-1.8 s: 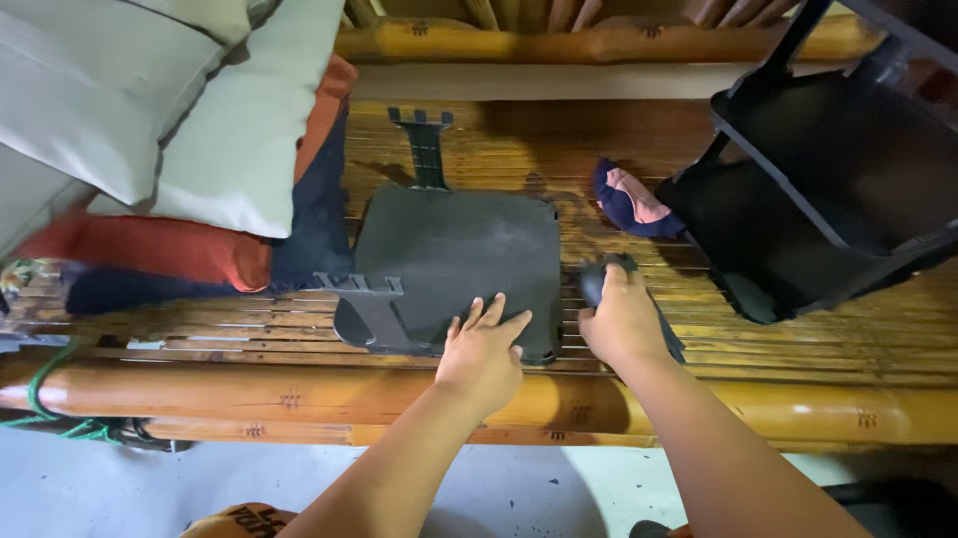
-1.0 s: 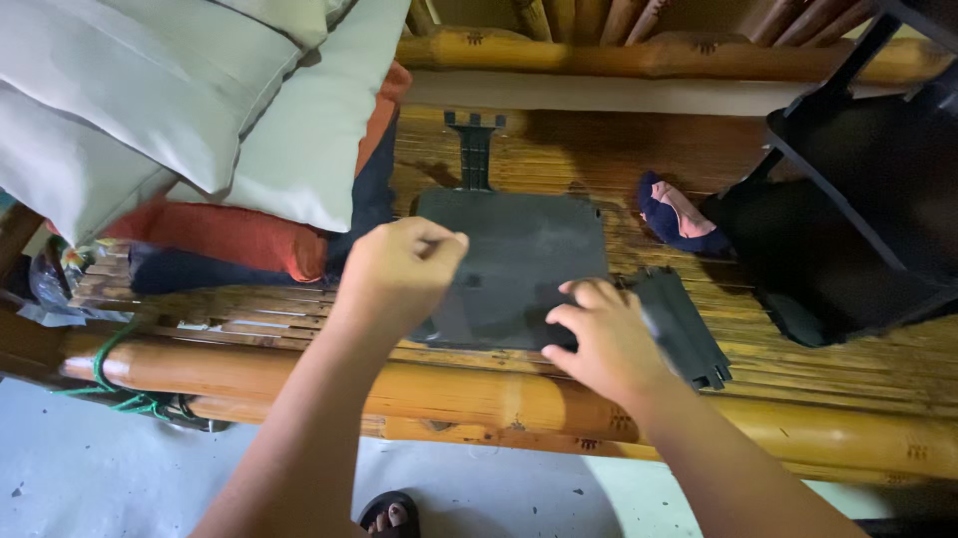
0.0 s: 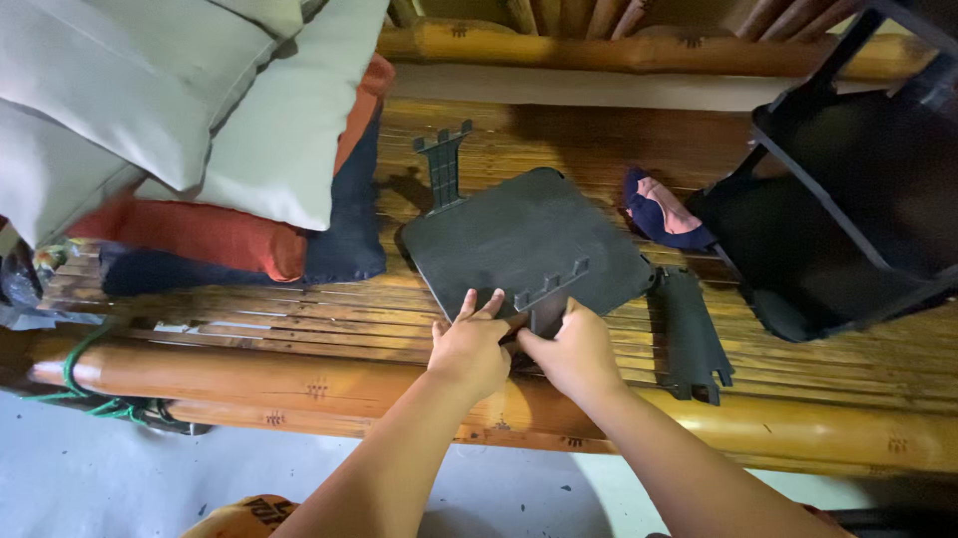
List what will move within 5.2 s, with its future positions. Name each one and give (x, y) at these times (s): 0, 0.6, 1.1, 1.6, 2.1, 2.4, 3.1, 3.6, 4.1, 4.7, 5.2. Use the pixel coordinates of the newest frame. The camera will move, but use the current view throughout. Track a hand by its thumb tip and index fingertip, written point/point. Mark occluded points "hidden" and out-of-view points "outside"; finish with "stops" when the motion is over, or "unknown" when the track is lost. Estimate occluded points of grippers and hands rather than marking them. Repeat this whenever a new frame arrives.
black square plastic shelf tray: (522, 254) (527, 254) (525, 253) (518, 262) (522, 264) (524, 271) (517, 270) (544, 284) (570, 283) stops
black plastic shelf leg: (549, 305) (542, 308) (579, 280) (645, 286) (682, 307) (688, 307) (699, 314) stops
black plastic shelf leg: (443, 167) (443, 167) (443, 167) (443, 167) (443, 167) (443, 167) (443, 167) (443, 167) (479, 280) stops
left hand: (499, 357)/(518, 321) (500, 357)/(515, 330) (512, 350)/(526, 320) (513, 347)/(527, 314) (474, 301)/(442, 257) (458, 305)/(431, 292) (514, 334)/(513, 329) (440, 325)/(404, 285) (479, 342)/(463, 309) (474, 361)/(459, 317) (479, 360)/(469, 331)
right hand: (521, 334)/(536, 317) (520, 335)/(533, 317) (536, 304)/(550, 303) (612, 319)/(666, 282) (646, 328)/(696, 267) (657, 320)/(697, 266) (620, 287)/(641, 283) (640, 339)/(630, 294) (492, 334)/(501, 277) (462, 318)/(481, 337) (464, 320)/(485, 343)

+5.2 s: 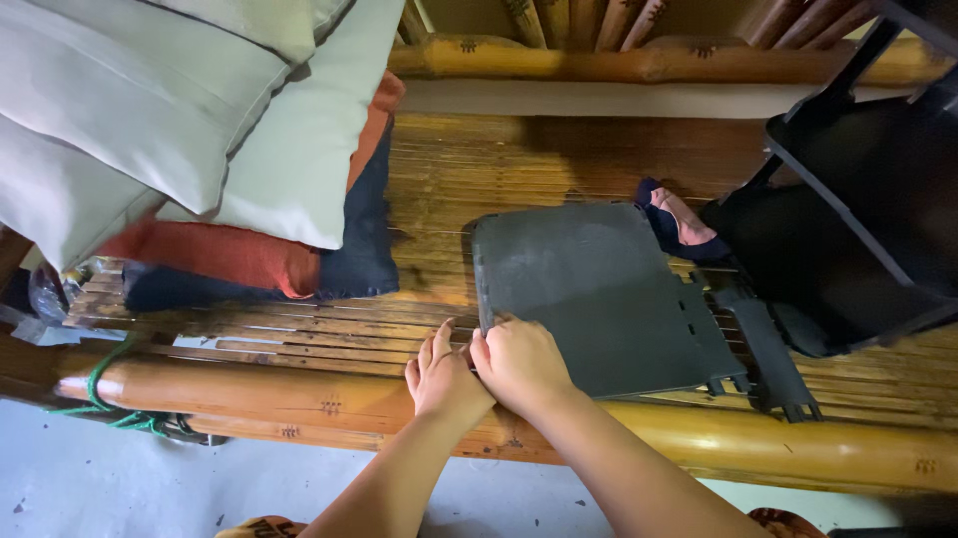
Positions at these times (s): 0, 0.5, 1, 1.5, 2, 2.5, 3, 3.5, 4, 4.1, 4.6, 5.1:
black square plastic shelf tray: (585, 299) (585, 299) (575, 304) (577, 304) (567, 289) (529, 264) (508, 263) stops
black plastic shelf leg: (485, 299) (501, 276) (576, 259) (747, 329) (709, 320) (696, 318) (677, 316) (708, 312) (872, 318) (955, 378) outside outside
left hand: (491, 371)/(480, 342) (489, 379)/(475, 330) (515, 381)/(466, 327) (510, 340)/(455, 307) (568, 391)/(567, 342) (518, 356)/(524, 328) (635, 377)/(629, 352) (679, 369)/(662, 316) (860, 455)/(817, 366) outside/(951, 408) outside outside
right hand: (475, 332)/(497, 355) (472, 313)/(488, 342) (572, 304)/(593, 318) (729, 342)/(743, 313) (675, 333)/(752, 286) (672, 348)/(740, 301) (654, 351)/(724, 286) (685, 332)/(756, 286) (857, 363)/(937, 291) (927, 420)/outside outside outside

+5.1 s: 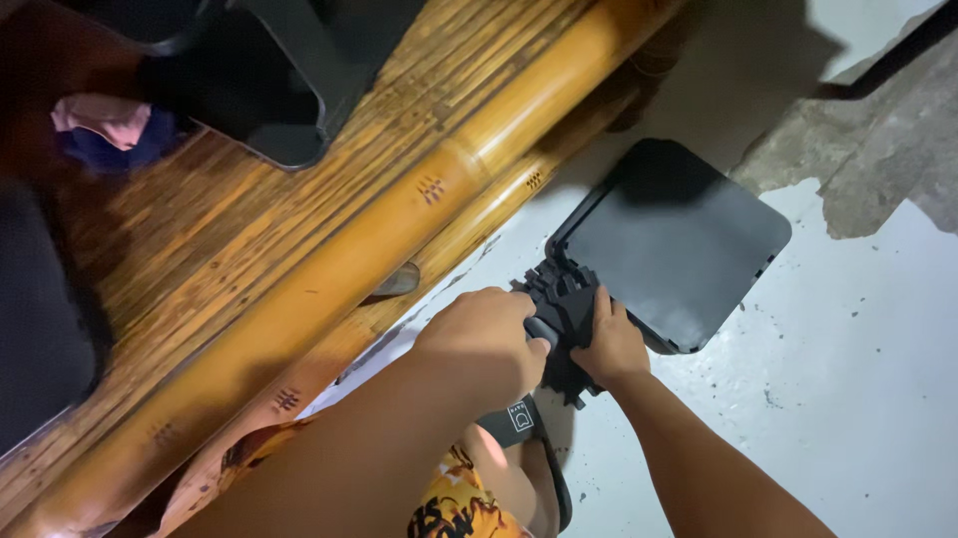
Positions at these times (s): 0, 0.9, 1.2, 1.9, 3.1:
black square plastic shelf tray: (33, 321) (33, 321) (33, 321) (33, 321) (63, 306)
left hand: (540, 345)/(522, 329) (538, 343)/(513, 329) (517, 352)/(506, 334) (104, 348)/(38, 289) outside
right hand: (576, 357)/(608, 285) (552, 345)/(589, 277) (555, 319)/(557, 246) (153, 334)/outside (58, 338)/(112, 249)

